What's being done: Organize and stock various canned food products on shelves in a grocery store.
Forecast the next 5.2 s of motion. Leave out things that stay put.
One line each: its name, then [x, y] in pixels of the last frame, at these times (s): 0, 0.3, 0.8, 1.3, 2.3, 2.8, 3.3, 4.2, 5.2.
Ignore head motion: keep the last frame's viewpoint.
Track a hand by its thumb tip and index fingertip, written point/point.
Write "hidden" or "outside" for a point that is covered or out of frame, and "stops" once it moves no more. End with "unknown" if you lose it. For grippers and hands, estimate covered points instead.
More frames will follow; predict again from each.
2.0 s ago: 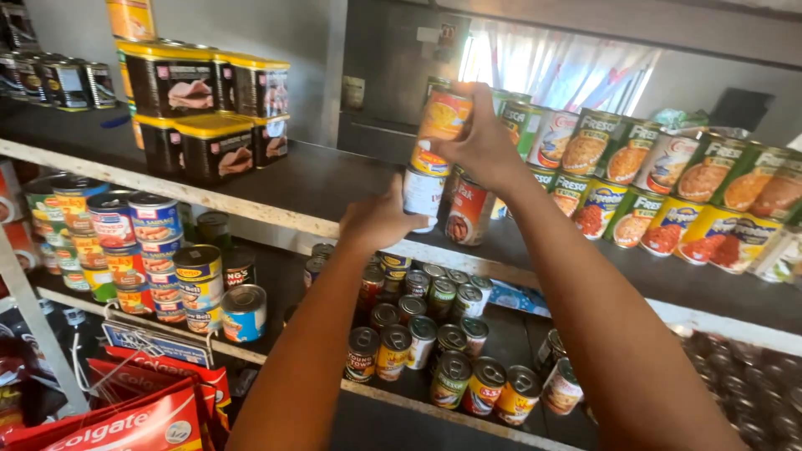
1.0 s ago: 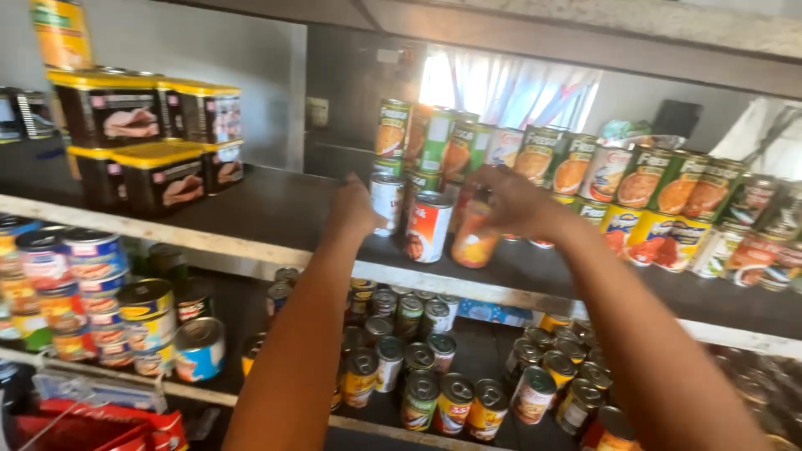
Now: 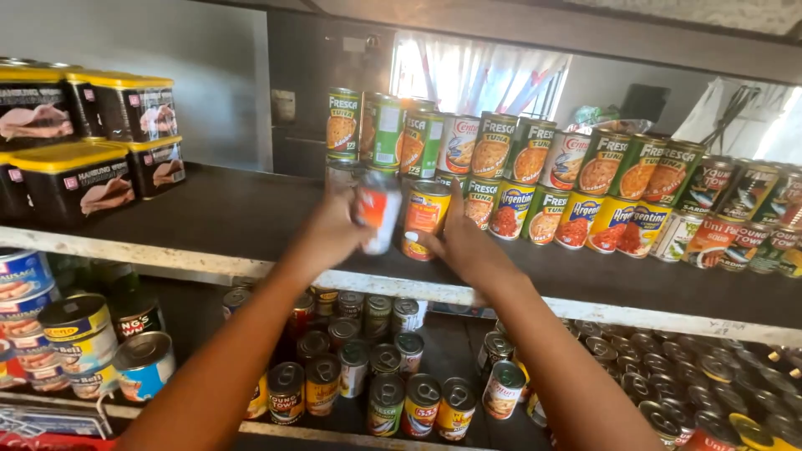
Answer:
yellow and orange can: [425, 220] [426, 221] [422, 219] [399, 184] [331, 122] [340, 125] [339, 126] hidden hidden
red and white Uni-Pak squid can: [376, 215] [332, 132] [288, 132] [396, 233] [432, 228] [433, 229] [429, 231] [747, 311] [740, 401]
left hand: [374, 235]/[374, 211] [336, 146]/[324, 134] [302, 138]/[278, 133] [391, 254]/[375, 215] [343, 140]/[320, 122] [340, 169]/[326, 135] [343, 170]/[321, 146] outside/[394, 411] outside/[643, 413]
right hand: [420, 238]/[463, 179] [419, 240]/[457, 182] [414, 237]/[441, 212] [447, 214]/[452, 162] [413, 221]/[450, 188] [415, 220]/[454, 188] [414, 222]/[452, 185] [711, 325]/outside [724, 419]/[764, 374]

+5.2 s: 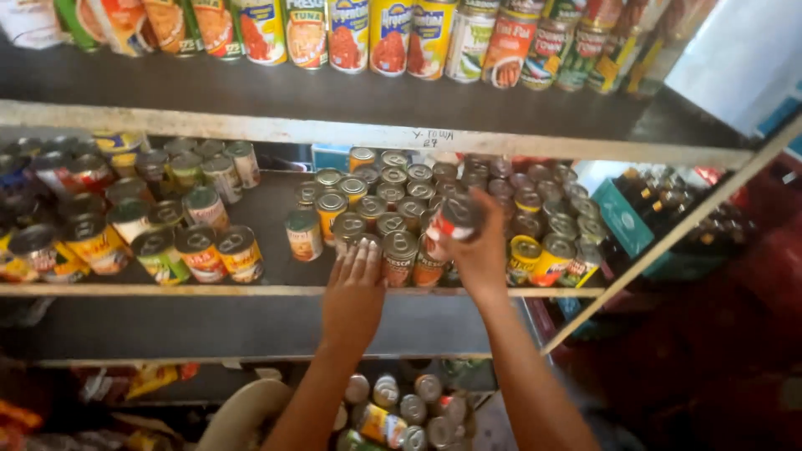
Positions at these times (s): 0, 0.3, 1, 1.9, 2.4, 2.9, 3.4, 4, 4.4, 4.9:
red and white Uni-Pak squid can: [452, 224] [436, 233] [417, 224] [407, 230] [413, 236] [412, 236] [409, 240] [424, 233] [404, 241] [416, 236]
orange and red can: hidden hidden hidden [372, 222] [420, 193] [421, 191] [401, 203] [353, 236] [333, 250] [349, 245]
left hand: [384, 280]/[374, 246] [378, 290]/[369, 260] [378, 286]/[371, 255] [365, 241]/[310, 228] [410, 212]/[372, 167] [420, 218]/[395, 197] [413, 228]/[391, 213] [370, 253]/[350, 250] [353, 262]/[333, 263] [366, 262]/[346, 264]
right hand: [436, 242]/[472, 198] [415, 242]/[451, 203] [394, 245]/[425, 212] [397, 255]/[428, 219] [394, 256]/[424, 226] [396, 257]/[422, 223] [393, 259]/[415, 221] [417, 244]/[435, 198] [400, 247]/[386, 206] [411, 245]/[415, 203]

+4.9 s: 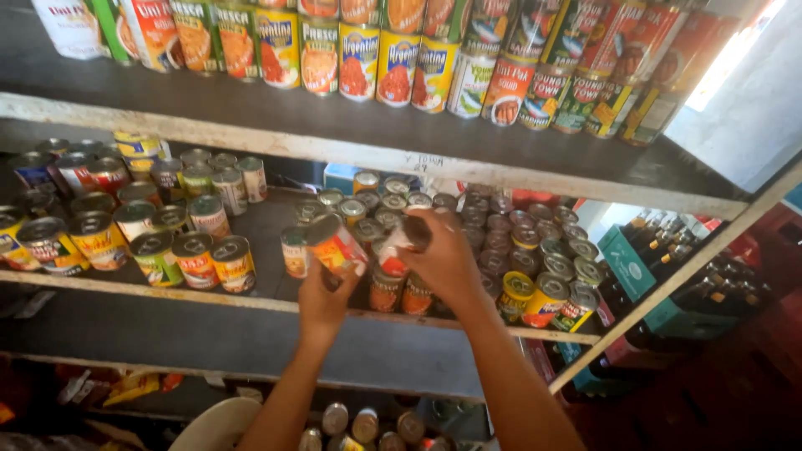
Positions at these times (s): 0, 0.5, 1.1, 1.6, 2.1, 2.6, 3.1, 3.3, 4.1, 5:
red and white Uni-Pak squid can: [402, 247] [467, 260] [473, 265] [407, 276] [338, 281] [326, 285] [353, 312] [366, 319] [393, 331] [511, 127]
orange and red can: [336, 247] [388, 241] [372, 238] [315, 277] [311, 269] stops
green Fresca tuna can: [417, 296] [417, 296] [417, 296] [417, 296] [417, 296] [417, 296] [417, 289] [422, 286] [420, 280] [540, 25]
left hand: [354, 269]/[335, 268] [399, 268]/[378, 248] [369, 260]/[346, 229] [333, 285]/[304, 240] [318, 279]/[304, 267] [348, 306]/[319, 263] [365, 310]/[347, 273] [378, 323]/[364, 286] [427, 331]/[400, 284] [533, 90]/[499, 73]
right hand: [396, 255]/[405, 214] [458, 257]/[485, 225] [499, 261]/[449, 262] [383, 293]/[415, 254] [338, 293]/[350, 254] [411, 277]/[409, 247] [412, 293]/[426, 258] [415, 289]/[434, 257] [436, 290]/[472, 232] [562, 217]/[606, 169]

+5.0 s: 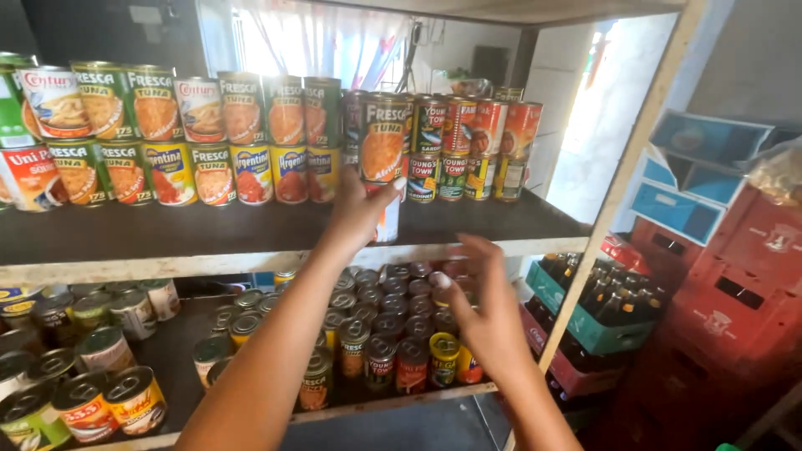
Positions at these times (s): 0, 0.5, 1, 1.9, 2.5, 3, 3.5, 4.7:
red and white Uni-Pak squid can: [386, 215] [385, 211] [434, 204] [530, 188] [532, 182] [514, 195] stops
green Fresca tuna can: [385, 139] [388, 141] [450, 134] [546, 132] [547, 127] [510, 167] stops
red Uni-Pak squid can: [411, 365] [411, 365] [411, 365] [411, 365] [411, 365] [411, 365] [406, 375] [322, 342]
left hand: [402, 181]/[376, 169] [369, 184]/[365, 186] [403, 207]/[388, 180] [403, 214]/[380, 185] [407, 207]/[384, 184] [388, 276]/[388, 251] [330, 383]/[311, 369] [345, 382]/[316, 349]
right hand: [445, 282]/[466, 237] [379, 218]/[413, 172] [432, 205]/[465, 152] [520, 188]/[558, 153] [520, 178]/[577, 139] [487, 329]/[490, 309] [410, 387]/[415, 367] [316, 355]/[338, 306]

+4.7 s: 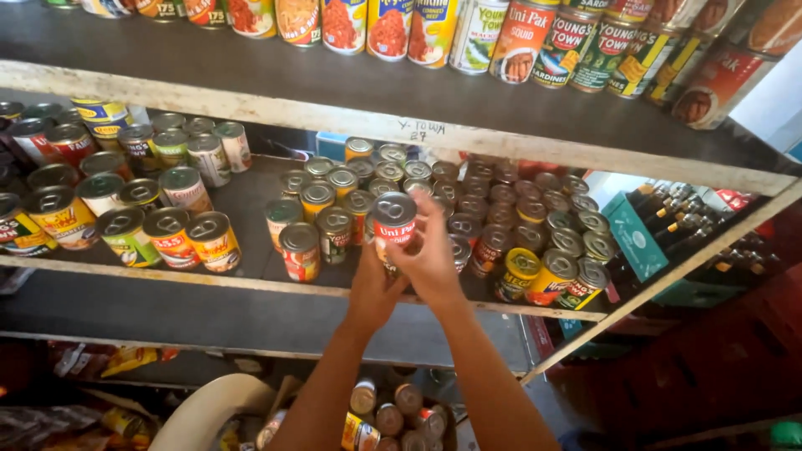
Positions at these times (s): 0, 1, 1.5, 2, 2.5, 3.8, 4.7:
red Uni-Pak squid can: [395, 228] [401, 224] [404, 223] [428, 172] [330, 202] [331, 199] [350, 194]
green Fresca tuna can: [387, 263] [392, 261] [394, 263] [396, 253] [391, 255] [403, 254] hidden
left hand: [409, 273]/[384, 234] [409, 267]/[390, 231] [407, 269]/[385, 233] [412, 266]/[383, 230] [410, 272]/[389, 231] [410, 282]/[398, 250] [406, 304]/[401, 285]
right hand: [387, 241]/[420, 193] [387, 258]/[411, 220] [387, 255]/[417, 218] [440, 196]/[473, 157] [329, 196]/[332, 162] [321, 226]/[348, 198] [336, 225]/[365, 190]

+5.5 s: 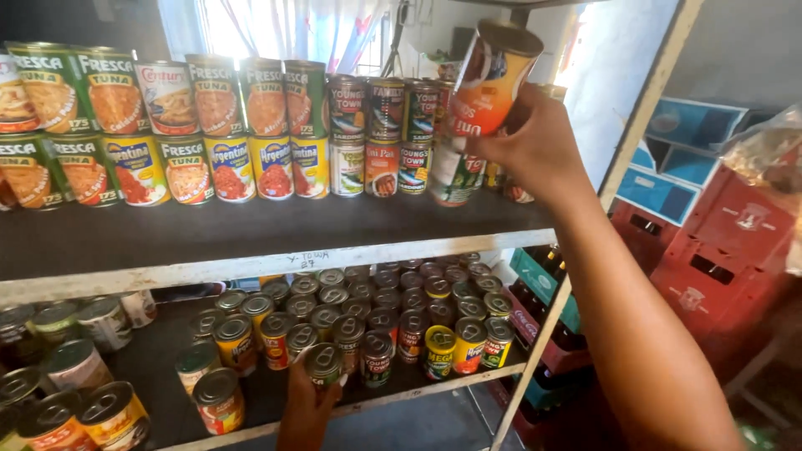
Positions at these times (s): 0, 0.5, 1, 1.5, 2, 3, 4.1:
red Uni-Pak squid can: [490, 83] [493, 127] [493, 125] [495, 125] [498, 119] [504, 117] [512, 115]
green Young's Town sardines can: [457, 170] [477, 199] [482, 195] [482, 191] [484, 178] [489, 176] [502, 174]
green Fresca tuna can: [323, 370] [319, 370] [332, 364] [316, 184] [311, 197] [319, 201] [337, 190]
left hand: [335, 383]/[315, 346] [337, 394]/[316, 359] [339, 392]/[301, 358] [343, 173]/[300, 141] [331, 188]/[290, 161] [341, 205]/[309, 181] [333, 175]/[304, 154]
right hand: [462, 143]/[470, 97] [480, 172]/[492, 150] [472, 198]/[516, 136] [479, 192]/[518, 155] [484, 178]/[500, 173] [484, 175]/[507, 160] [328, 225]/[355, 181]

